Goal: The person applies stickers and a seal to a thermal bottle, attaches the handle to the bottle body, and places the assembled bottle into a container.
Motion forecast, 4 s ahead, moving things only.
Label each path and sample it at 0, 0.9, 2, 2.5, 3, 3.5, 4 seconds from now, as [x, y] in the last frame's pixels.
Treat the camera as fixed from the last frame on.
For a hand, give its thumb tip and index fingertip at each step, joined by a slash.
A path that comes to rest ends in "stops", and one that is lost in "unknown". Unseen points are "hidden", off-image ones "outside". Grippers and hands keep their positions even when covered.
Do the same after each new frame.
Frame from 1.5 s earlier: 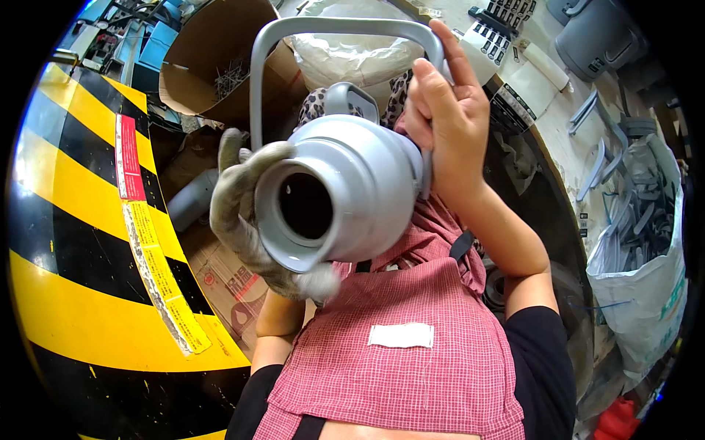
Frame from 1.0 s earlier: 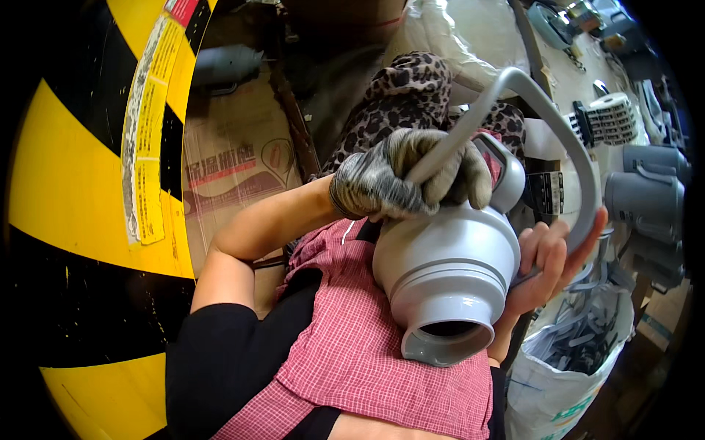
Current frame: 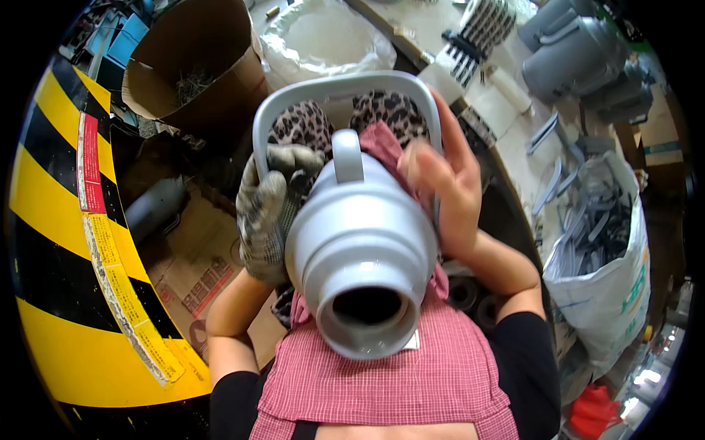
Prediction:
gray thermal bottle body: [361, 242] [496, 36] hidden hidden hidden hidden hidden
gray U-shaped carrying handle: [347, 82] [397, 21] hidden hidden hidden hidden hidden
gray thermal bottle body: hidden hidden [127, 284] [125, 305] [226, 301] [268, 277] [268, 277]
gray thermal bottle body: hidden hidden hidden [100, 295] [100, 295] [100, 295] [121, 284]
left hand: [274, 173]/[290, 154] [285, 114]/[290, 96] [164, 252]/[159, 257] [179, 349]/[177, 352] [246, 359]/[243, 362] [143, 340]/[143, 356] [135, 316]/[138, 315]
right hand: [419, 152]/[424, 94] [538, 66]/[525, 54] [418, 120]/[423, 106] [312, 114]/[315, 108] [288, 123]/[293, 119] [256, 137]/[263, 133] [248, 144]/[257, 141]

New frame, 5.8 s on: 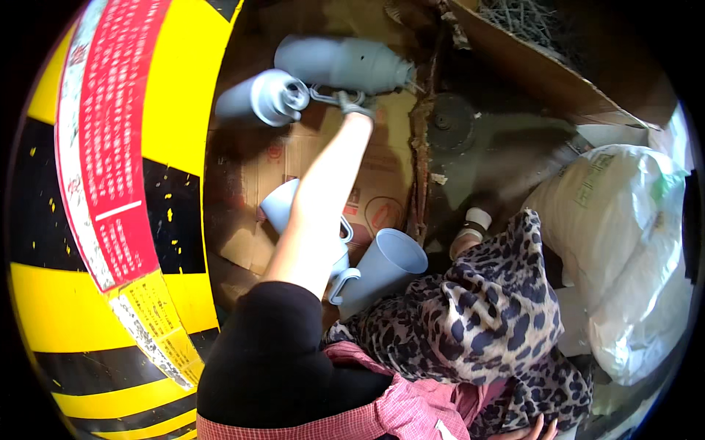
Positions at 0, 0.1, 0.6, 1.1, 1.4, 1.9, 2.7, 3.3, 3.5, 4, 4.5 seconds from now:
gray thermal bottle body: [345, 64] [342, 66] [500, 293] outside outside hidden outside outside outside outside outside
white seal ring: hidden hidden hidden hidden hidden hidden [647, 318] outside outside outside hidden
thin gray plastic sprue: [415, 87] [415, 87] [562, 399] hidden hidden hidden hidden hidden hidden hidden hidden
left hand: [336, 84]/[350, 81] [337, 86]/[343, 82] [412, 279]/[436, 280] outside unknown
right hand: [536, 429]/[546, 413] [534, 432]/[545, 417] outside unknown

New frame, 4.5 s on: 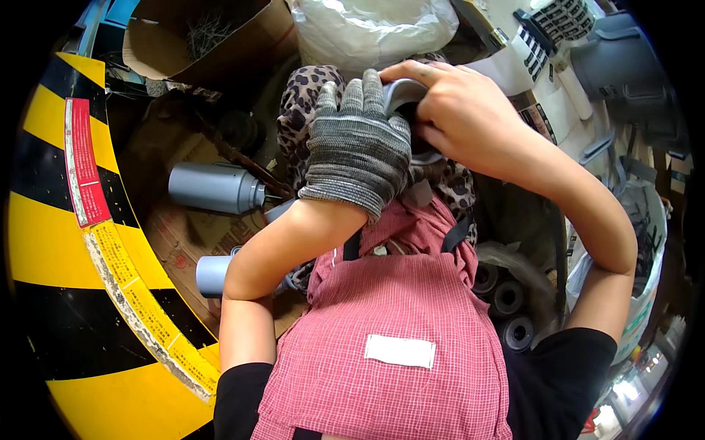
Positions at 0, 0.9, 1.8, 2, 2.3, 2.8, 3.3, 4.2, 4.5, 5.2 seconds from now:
gray thermal bottle body: [399, 121] [398, 120] [416, 130] [400, 152] [400, 150] [400, 146] [410, 127] [384, 147] [405, 139] [405, 145]
rectangular barcode sticker: hidden [559, 114] [559, 131] [476, 203] [431, 211] [418, 210] [423, 205] hidden hidden hidden
narrow black logo sticker: hidden hidden hidden hidden hidden hidden hidden [529, 54] [533, 52] [473, 130]
left hand: [413, 146]/[383, 102] [339, 5]/[342, 8] [400, 199]/[376, 146] [415, 253]/[403, 198] [402, 214]/[402, 191] [398, 217]/[419, 212] [391, 148]/[393, 130] [398, 16]/[380, 11] [403, 15]/[403, 15] [354, 149]/[348, 118]
right hand: [421, 132]/[429, 131] [566, 107]/[574, 98] [550, 130]/[555, 126] [488, 196]/[490, 180] [443, 200]/[447, 183] [428, 203]/[443, 187] [550, 90]/[549, 81] [529, 44]/[531, 39] [533, 44]/[538, 40] [495, 128]/[497, 121]

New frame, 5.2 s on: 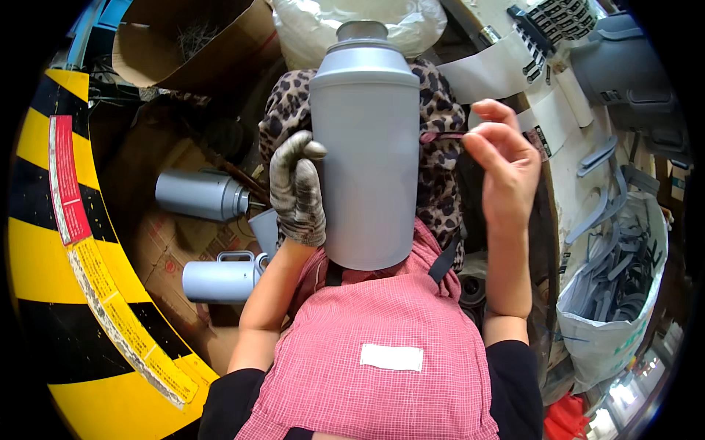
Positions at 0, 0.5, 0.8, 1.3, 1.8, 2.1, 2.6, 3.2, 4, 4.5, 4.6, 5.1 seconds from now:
gray thermal bottle body: [366, 154] [365, 155] [364, 154] [372, 158] [365, 134] [395, 155] [402, 37] [327, 91] [406, 174] [403, 161] [369, 158] [349, 168]
narrow black logo sticker: [443, 136] [371, 106] [371, 106] [366, 106] [353, 68] [373, 107] [270, 30] [214, 164] [257, 214] hidden hidden hidden
round gray base cap: hidden hidden hidden hidden [452, 301] [453, 296] [498, 256] [479, 205] [565, 243] [518, 206] [480, 195] [442, 207]
left hand: [308, 159]/[308, 126] [358, 95]/[345, 99] [355, 98]/[342, 102] [351, 82]/[324, 60] [383, 26]/[386, 18] [408, 36]/[420, 20] [315, 52]/[297, 11] [235, 141]/[228, 126] [231, 134]/[215, 117] [215, 112]/[219, 99] [219, 128]/[193, 112] [181, 117]/[201, 104]
right hand: [466, 133]/[470, 125] [391, 102]/[396, 103] [387, 104]/[394, 104] [453, 134]/[455, 120] [494, 294]/[495, 291] [450, 306]/[459, 297] [541, 243]/[528, 231] [491, 243]/[499, 218] [629, 284]/[654, 198] [635, 202]/[626, 134] [622, 188]/[612, 149] [632, 190]/[633, 189]

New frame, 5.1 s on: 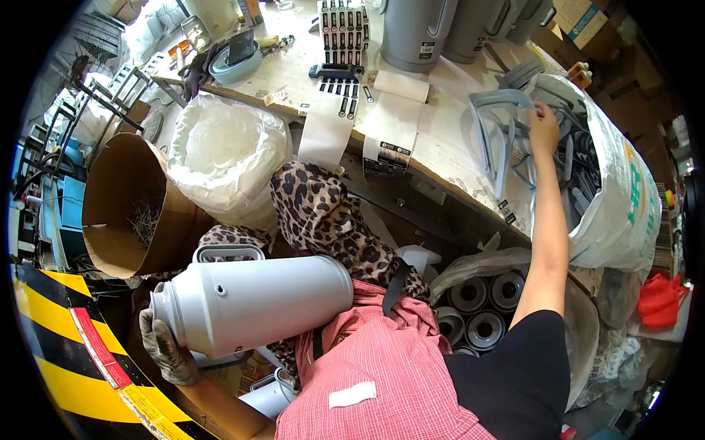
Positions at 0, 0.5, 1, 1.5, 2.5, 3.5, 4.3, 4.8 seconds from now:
gray thermal bottle body: [253, 302] [229, 309] [248, 376] [258, 388] [223, 384] [486, 27] [485, 56] [485, 56]
gray thermal bottle body: [210, 347] [210, 347] [210, 347] [210, 347] [210, 347] [210, 347] [210, 347] [220, 376]
round gray base cap: [343, 284] [314, 273] hidden hidden hidden hidden hidden hidden
gray U-shaped carrying handle: [503, 97] [538, 57] [210, 190] [216, 281] [149, 227] outside hidden hidden
left hand: [153, 320]/[160, 305] [155, 352]/[132, 311] [278, 401]/[214, 372] [211, 381]/[209, 337] [197, 382]/[206, 372] [214, 305]/[212, 297] [256, 353]/[257, 358] [202, 386]/[207, 393]
right hand: [530, 105]/[531, 102] [566, 98]/[571, 89] [299, 229]/[297, 170] [307, 280]/[286, 236] [283, 248]/[217, 190] [489, 44]/[520, 42] [381, 171]/[370, 167] [231, 388]/[188, 382]

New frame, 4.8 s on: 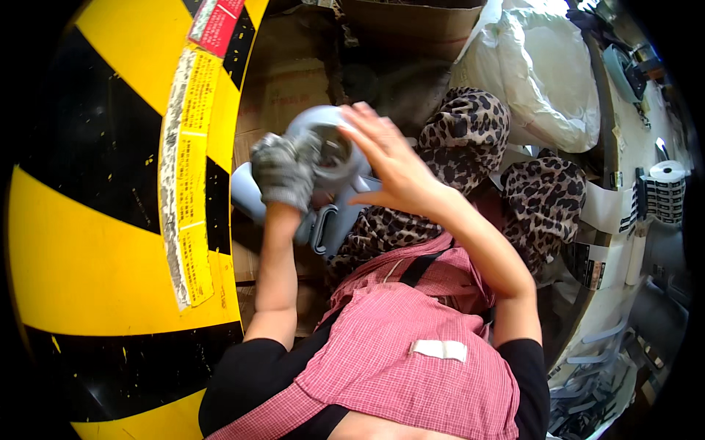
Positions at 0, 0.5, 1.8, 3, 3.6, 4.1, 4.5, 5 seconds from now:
gray thermal bottle body: [325, 148] [385, 148] [475, 97] [496, 23] [463, 33] [467, 5] [455, 0] outside
thin gray plastic sprue: [365, 185] [383, 216] [449, 179] [461, 93] [441, 136] [447, 49] [425, 33] [189, 46]
left hand: [309, 136]/[297, 145] [385, 188]/[402, 113] [506, 126]/[541, 71] unknown
right hand: [356, 189]/[342, 128] [399, 201]/[379, 177] [553, 95]/[530, 31] outside [519, 17]/outside [563, 28]/outside [547, 12]/outside [625, 152]/[618, 134]

